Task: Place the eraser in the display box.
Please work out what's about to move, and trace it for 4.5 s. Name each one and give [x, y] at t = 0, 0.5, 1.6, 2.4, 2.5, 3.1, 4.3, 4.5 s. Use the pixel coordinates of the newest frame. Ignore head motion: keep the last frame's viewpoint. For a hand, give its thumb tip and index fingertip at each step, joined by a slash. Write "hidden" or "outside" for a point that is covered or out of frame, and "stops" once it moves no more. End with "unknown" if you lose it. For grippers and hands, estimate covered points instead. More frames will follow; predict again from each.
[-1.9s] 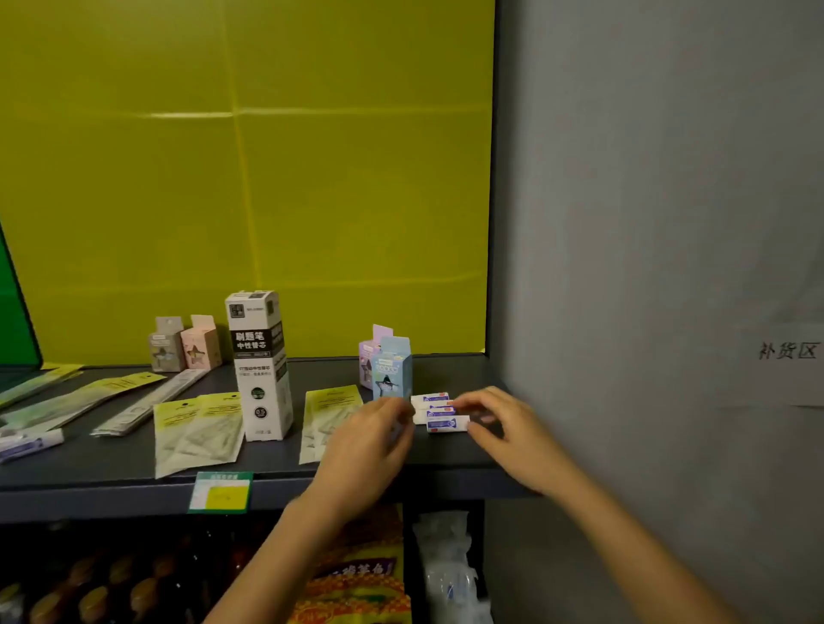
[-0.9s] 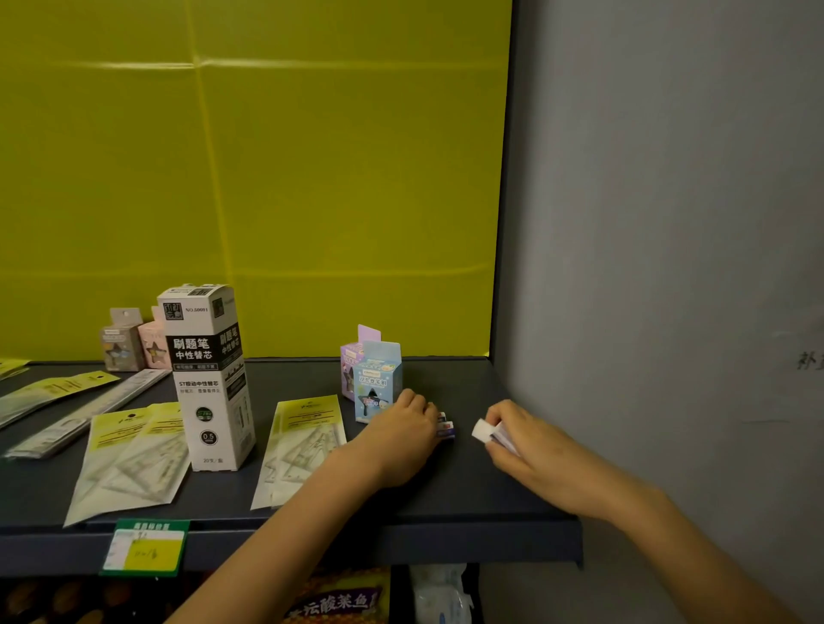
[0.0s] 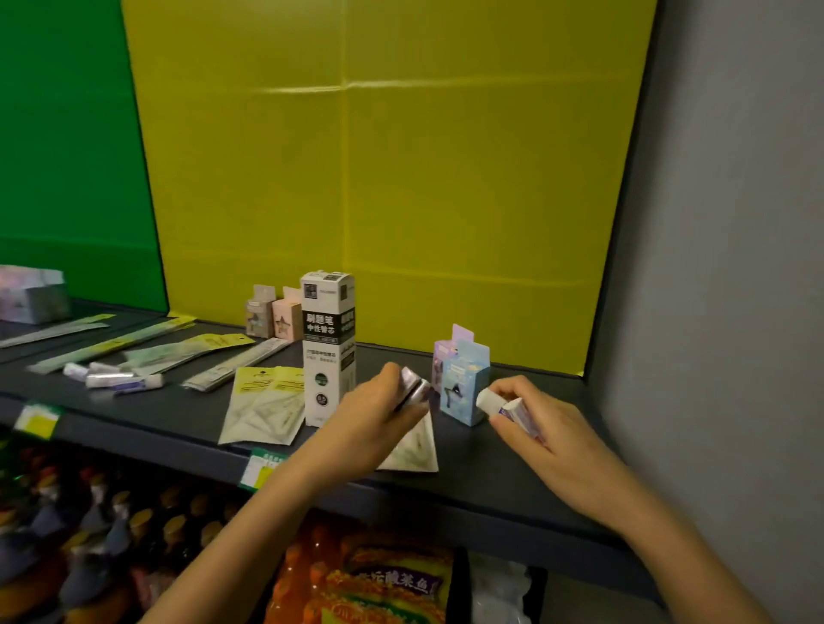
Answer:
bunch of white and blue erasers: [412, 389] outside outside outside outside outside outside outside
bunch of white and blue erasers: [507, 410] [160, 421] outside outside outside outside outside outside
left hand: [430, 397]/[410, 396] outside outside outside outside outside outside outside
right hand: [489, 412]/[482, 401] [118, 427]/[131, 405] outside outside outside outside outside outside

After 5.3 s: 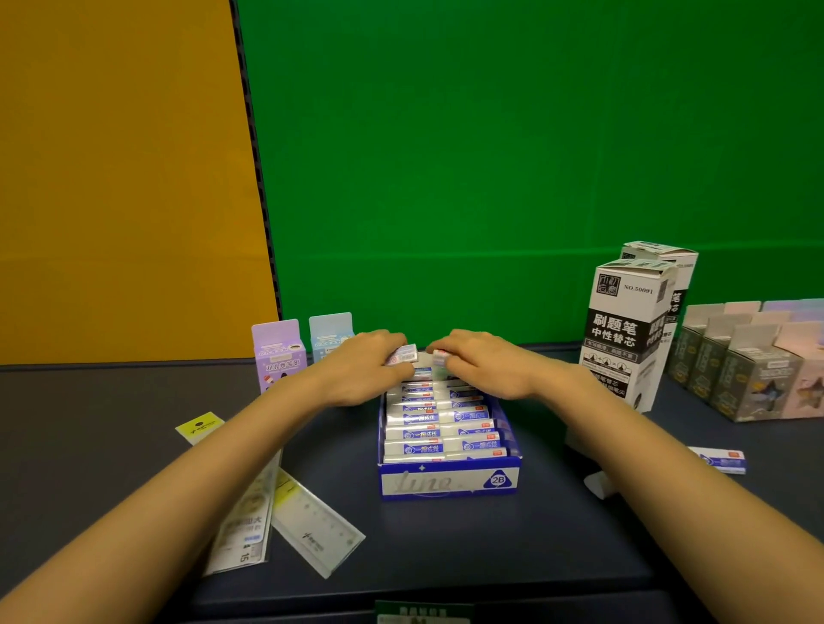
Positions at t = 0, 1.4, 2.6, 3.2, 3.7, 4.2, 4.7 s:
bunch of white and blue erasers: [406, 358] [413, 382] hidden hidden hidden hidden hidden
bunch of white and blue erasers: [442, 362] [450, 382] hidden hidden hidden hidden hidden
bunch of white and blue erasers: [599, 484] [599, 484] [599, 484] [599, 484] [628, 480] [596, 480] [553, 451]
bunch of white and blue erasers: [718, 461] [718, 461] [718, 461] [718, 461] [676, 458] [676, 463] [692, 453]
left hand: [415, 362]/[397, 368] [421, 377]/[413, 367] [458, 386]/[451, 384] [694, 518]/[625, 465] [698, 506]/[624, 466] [675, 513]/[616, 472] [621, 465]/[579, 439]
right hand: [437, 355]/[428, 352] [453, 379]/[437, 369] [497, 387]/[471, 382] [727, 451]/[692, 417] [675, 472]/[662, 450] [684, 482]/[681, 467] [688, 477]/[673, 460]

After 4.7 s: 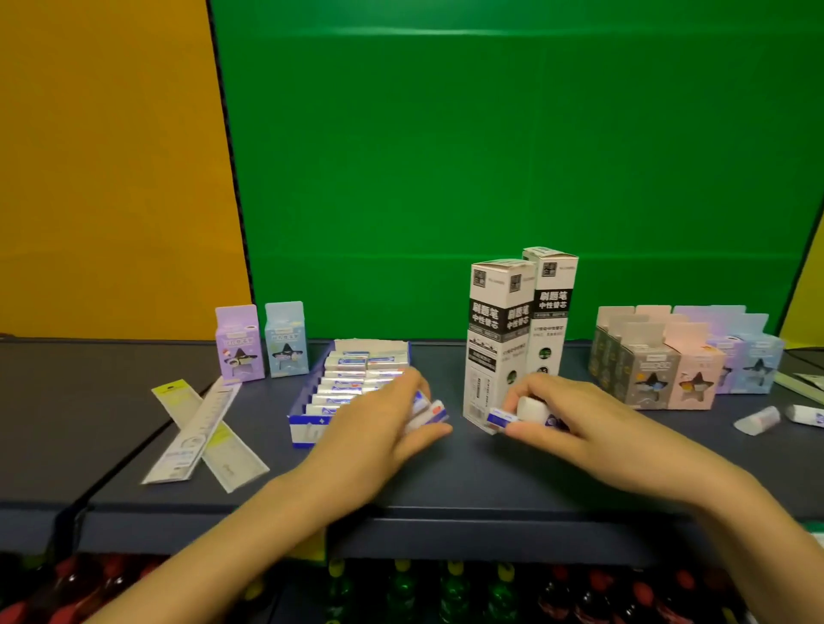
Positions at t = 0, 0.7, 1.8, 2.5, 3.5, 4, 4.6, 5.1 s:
bunch of white and blue erasers: [426, 413] [322, 351] [362, 365] [350, 351] [362, 383] [364, 380] [365, 382] hidden
bunch of white and blue erasers: [521, 414] [363, 354] [378, 358] [360, 358] [360, 363] [364, 367] [360, 369] hidden
left hand: [455, 417]/[430, 397] [312, 352]/[302, 349] [357, 370]/[345, 363] [336, 342]/[328, 348] [352, 377]/[358, 364] [349, 368]/[359, 360] [348, 373]/[357, 367] [348, 367]/[357, 361]
right hand: [499, 426]/[500, 417] [367, 362]/[370, 350] [378, 369]/[375, 358] [356, 355]/[361, 358] [369, 373]/[364, 354] [371, 378]/[365, 360] [373, 373]/[368, 369] [374, 359]/[366, 356]

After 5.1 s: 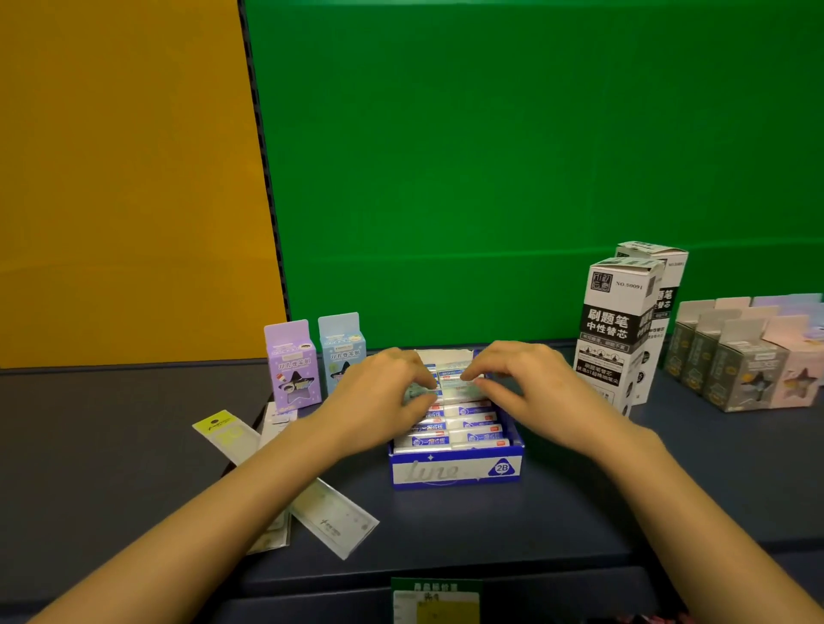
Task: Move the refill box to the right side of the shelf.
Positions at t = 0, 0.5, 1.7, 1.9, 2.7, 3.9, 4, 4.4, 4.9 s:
tall black and white refill box: [615, 341] [615, 341] outside outside outside outside outside outside outside
tall black and white refill box: [661, 320] [661, 320] [789, 299] outside outside outside outside outside outside
left hand: [442, 389]/[442, 379] [529, 374]/[528, 373] [807, 319]/[737, 273] outside outside outside outside outside outside
right hand: [472, 378]/[457, 374] [584, 383]/[645, 329] outside outside outside outside outside outside outside

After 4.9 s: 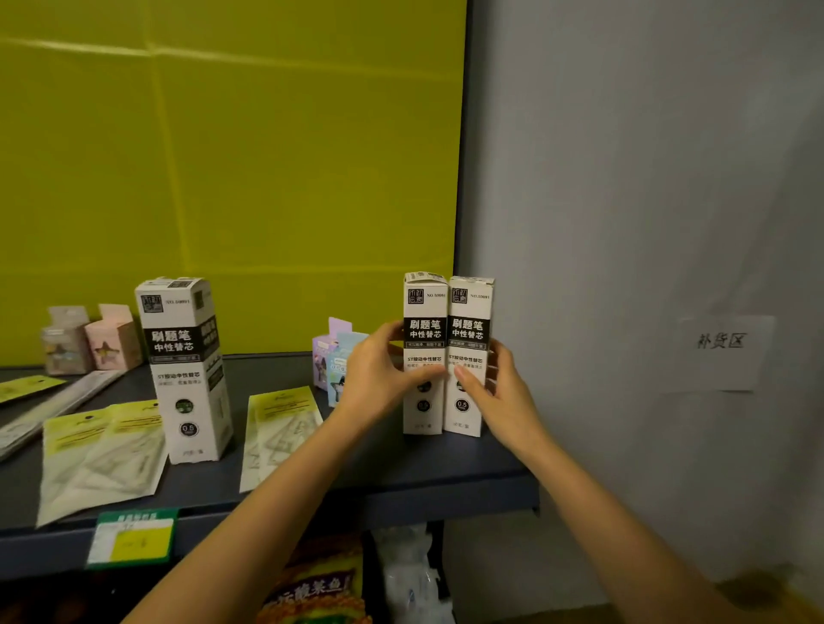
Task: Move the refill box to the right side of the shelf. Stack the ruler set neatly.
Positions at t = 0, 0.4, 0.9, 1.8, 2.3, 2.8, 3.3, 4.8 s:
yellow-topped triangle ruler packs: [103, 457] [103, 457] [103, 457] [136, 450] [113, 432] outside outside outside
yellow-topped triangle ruler packs: [279, 435] [279, 435] [279, 435] [263, 435] [282, 407] [260, 263] outside outside
left hand: [442, 364]/[412, 318] [398, 382]/[381, 360] [99, 440]/[61, 451] [145, 465]/[110, 417] [124, 446]/[108, 427] outside outside outside
right hand: [456, 365]/[477, 333] [495, 370]/[520, 330] [334, 399]/[325, 396] [230, 453]/[280, 441] [245, 436]/[314, 388] [246, 295]/[298, 251] outside outside

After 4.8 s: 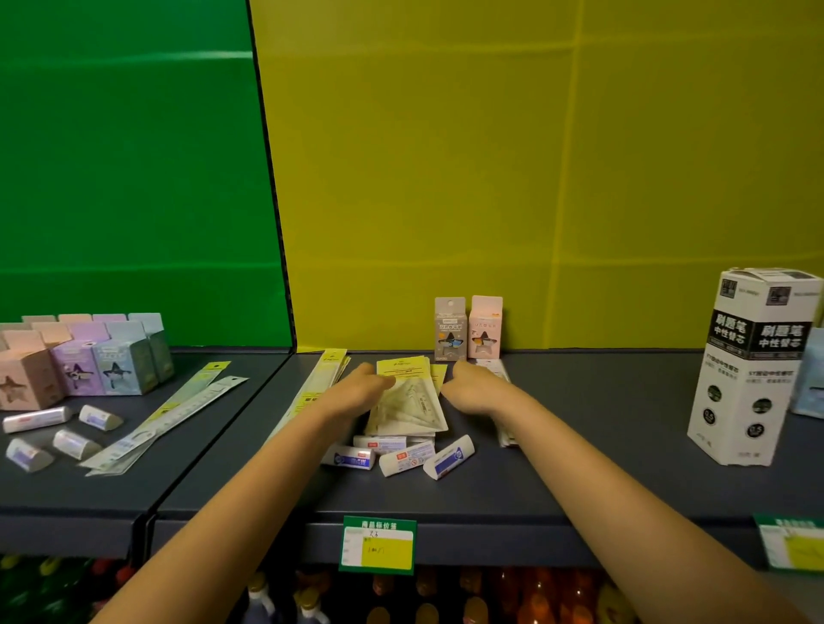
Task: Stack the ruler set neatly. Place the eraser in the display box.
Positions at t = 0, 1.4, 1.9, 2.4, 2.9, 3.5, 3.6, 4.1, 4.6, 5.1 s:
yellow-topped triangle ruler packs: [426, 401] [411, 420] [411, 420] [411, 420] [411, 420] [411, 420] [411, 420] hidden hidden hidden
bunch of white and blue erasers: [362, 452] [362, 452] [365, 443] [391, 447] [389, 426] outside outside outside outside outside
bunch of white and blue erasers: [429, 458] [429, 458] [420, 459] [434, 459] [465, 424] [228, 429] [131, 451] outside outside outside
left hand: [391, 378]/[380, 378] [346, 456]/[362, 434] [368, 435]/[370, 422] [388, 456]/[382, 438] [382, 438]/[373, 438] outside outside outside outside outside
right hand: [451, 387]/[454, 393] [449, 463]/[430, 428] [419, 466]/[413, 450] [441, 465]/[439, 451] [462, 433]/[455, 420] [184, 439]/[224, 445] [67, 474]/[123, 475] outside outside outside

